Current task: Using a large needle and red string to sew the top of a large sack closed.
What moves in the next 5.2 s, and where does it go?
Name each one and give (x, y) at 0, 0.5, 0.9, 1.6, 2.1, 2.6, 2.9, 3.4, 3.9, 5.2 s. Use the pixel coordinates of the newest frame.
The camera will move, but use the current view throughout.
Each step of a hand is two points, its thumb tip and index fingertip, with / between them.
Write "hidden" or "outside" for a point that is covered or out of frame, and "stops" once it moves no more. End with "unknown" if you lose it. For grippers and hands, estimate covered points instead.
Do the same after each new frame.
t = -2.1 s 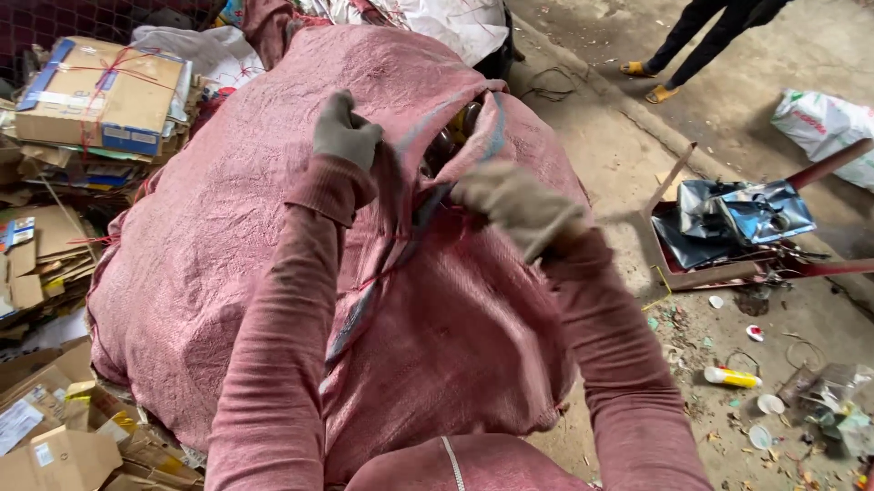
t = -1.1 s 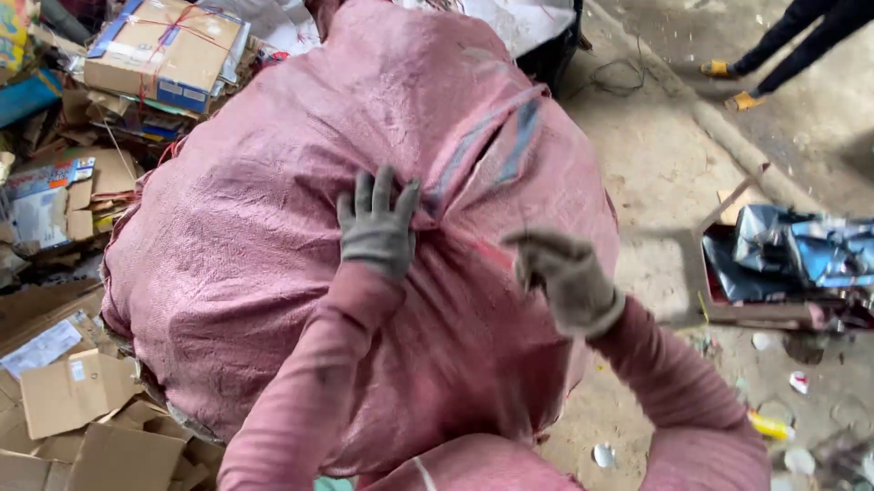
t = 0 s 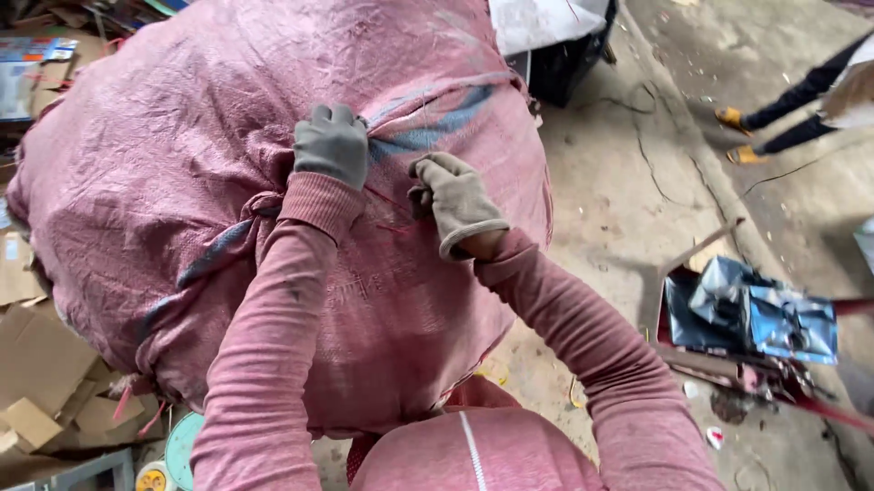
large metal sewing needle: (426, 130) (363, 208) (392, 167) hidden hidden (403, 70) (418, 32) outside (466, 150) (487, 45)
short red string: (396, 226) (346, 289) hidden hidden (399, 220) hidden hidden hidden hidden (401, 160)
large pink woven sack: (294, 191) (294, 201) (285, 214) (288, 208) (261, 214) (259, 218) (257, 209) (317, 202) (333, 212) (296, 231)
left hand: (353, 126)/(345, 123) (365, 116)/(361, 117) (376, 135)/(369, 126) (377, 142)/(374, 138) (378, 141)/(374, 136) (375, 146)/(374, 136) (368, 147)/(367, 142) (392, 158)/(388, 155) (395, 168)/(376, 162) (381, 167)/(371, 171)
right hand: (424, 165)/(413, 169) (368, 217)/(360, 222) (391, 181)/(387, 177) (409, 147)/(409, 145) (374, 106)/(384, 96) (408, 25)/(411, 29) (352, 107)/(341, 96) outside (445, 141)/(429, 135) (463, 93)/(430, 84)

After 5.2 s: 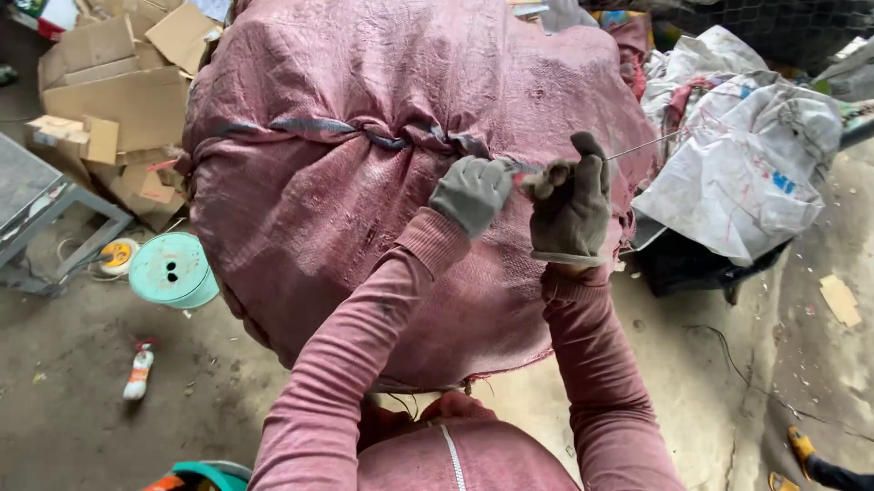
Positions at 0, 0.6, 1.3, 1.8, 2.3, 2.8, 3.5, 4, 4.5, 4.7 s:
large metal sewing needle: (639, 147) (678, 225) hidden hidden hidden outside outside outside outside outside
short red string: (519, 179) (497, 172) hidden hidden hidden hidden hidden hidden hidden hidden
large pink woven sack: (410, 177) (416, 288) stops
left hand: (501, 177)/(493, 174) (517, 265)/(506, 254) (489, 160)/(486, 155) (471, 184)/(458, 173) outside outside outside outside outside outside
right hand: (597, 163)/(580, 142) (624, 235)/(613, 217) unknown

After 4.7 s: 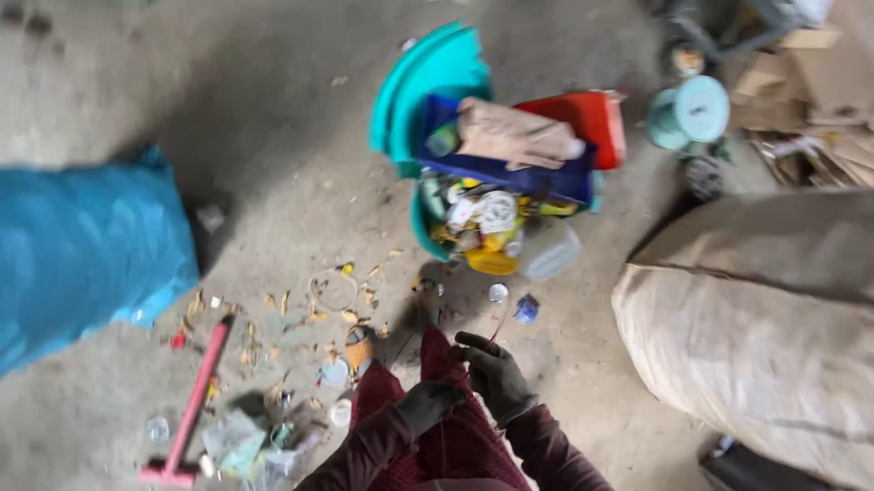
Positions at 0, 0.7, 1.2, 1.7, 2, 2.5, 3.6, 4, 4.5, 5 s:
short red string: hidden hidden hidden hidden (873, 271) (873, 271) (873, 271) outside outside outside
long red string: (300, 336) outside (779, 283) (786, 323) outside outside outside outside outside outside
left hand: (453, 393)/(455, 402) (418, 257)/(427, 258) (622, 186)/(626, 184) (688, 254)/(694, 255) (840, 385)/(857, 395) outside outside outside (868, 273)/outside (853, 265)/outside
right hand: (469, 348)/(455, 340) outside outside (648, 412)/(637, 413) (672, 438)/(667, 437) outside outside outside outside outside

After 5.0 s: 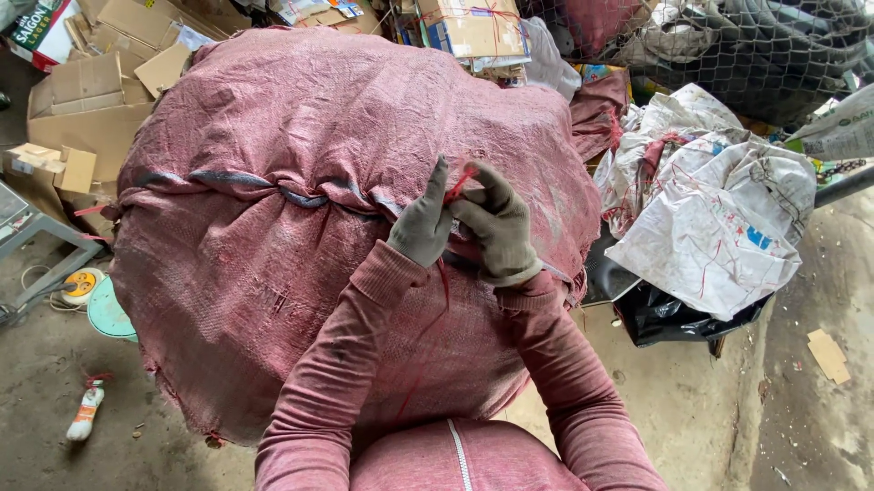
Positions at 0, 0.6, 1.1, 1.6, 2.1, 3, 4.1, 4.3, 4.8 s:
short red string: (457, 187) (458, 193) (458, 191) (452, 183) (446, 187) (420, 180) (422, 190) (420, 190) (403, 192)
long red string: (445, 293) (442, 300) (442, 302) (442, 300) (431, 283) (400, 321) (425, 193) (421, 192) (416, 193)
left hand: (446, 210)/(436, 156) (451, 216)/(441, 158) (448, 219)/(437, 164) (444, 213)/(428, 157) (426, 204)/(430, 162) (410, 209)/(392, 157) (407, 189)/(395, 165) (406, 186)/(402, 176) (408, 197)/(394, 171)
right hand: (460, 206)/(472, 163) (459, 214)/(445, 190) (455, 210)/(446, 192) (445, 205)/(442, 194) (456, 164)/(458, 164) (413, 195)/(415, 183) (418, 202)/(415, 187) (419, 204)/(413, 187) (415, 205)/(406, 188)

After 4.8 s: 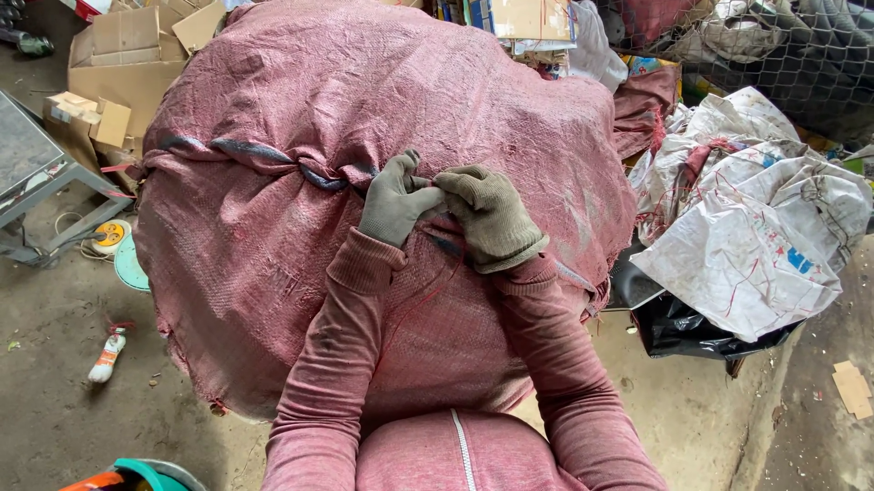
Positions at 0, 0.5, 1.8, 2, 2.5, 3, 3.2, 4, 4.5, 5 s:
short red string: (432, 183) (438, 185) (427, 204) (430, 212) (422, 203) (427, 201) (429, 211) (483, 247) (488, 214) (482, 214)
long red string: (446, 185) (440, 186) (409, 306) (423, 295) (427, 299) (430, 292) (499, 299) (511, 320) (523, 346) (480, 324)
left hand: (437, 189)/(424, 159) (435, 190)/(431, 151) (421, 195)/(409, 186) (413, 209)/(409, 205) (398, 203)/(393, 199) (406, 200)/(399, 204) (408, 225)/(408, 223) (466, 266)/(474, 248) (508, 319)/(535, 287) (514, 359)/(520, 329)
right hand: (445, 200)/(436, 181) (448, 195)/(450, 153) (426, 219)/(430, 183) (434, 206)/(435, 168) (448, 198)/(452, 171) (488, 181)/(485, 170) (498, 229)/(496, 221) (559, 333)/(563, 348) (617, 364)/(632, 332) (515, 378)/(517, 369)

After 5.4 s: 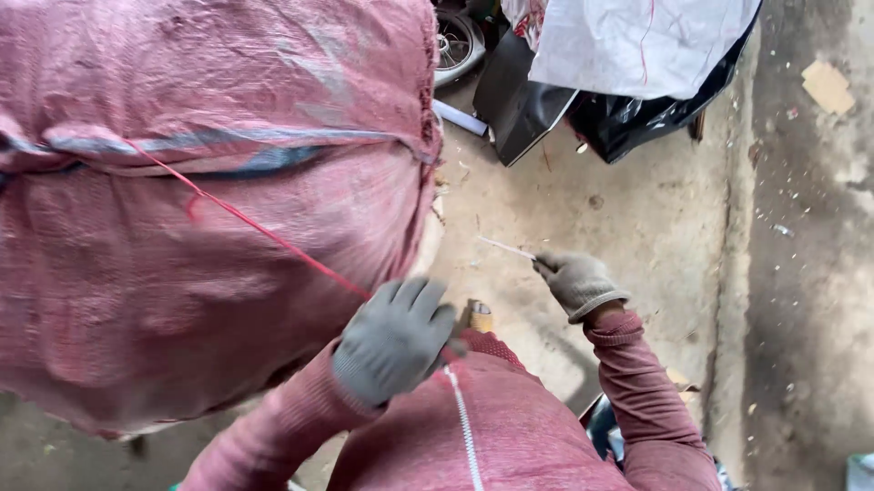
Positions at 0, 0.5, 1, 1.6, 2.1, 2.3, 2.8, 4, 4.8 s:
large metal sewing needle: (508, 248) (524, 185) (494, 133) (490, 68) outside (489, 6) hidden (528, 6) (523, 17)
short red string: (167, 170) (222, 136) (203, 175) (248, 198) (294, 222) stops
long red string: (307, 259) (389, 197) (376, 171) (516, 82) (514, 115) (534, 143) (522, 149) (517, 152) (516, 157)
left hand: (452, 345)/(442, 312) (525, 197)/(501, 209) (499, 142)/(480, 155) (453, 67)/(443, 57) outside (533, 6)/(527, 12) (522, 76)/(484, 53) (537, 45)/(509, 17) (532, 60)/(503, 35)
right hand: (530, 273)/(532, 270) (551, 205)/(549, 154) (548, 86)/(527, 50) (540, 16)/(526, 30) outside outside outside outside outside

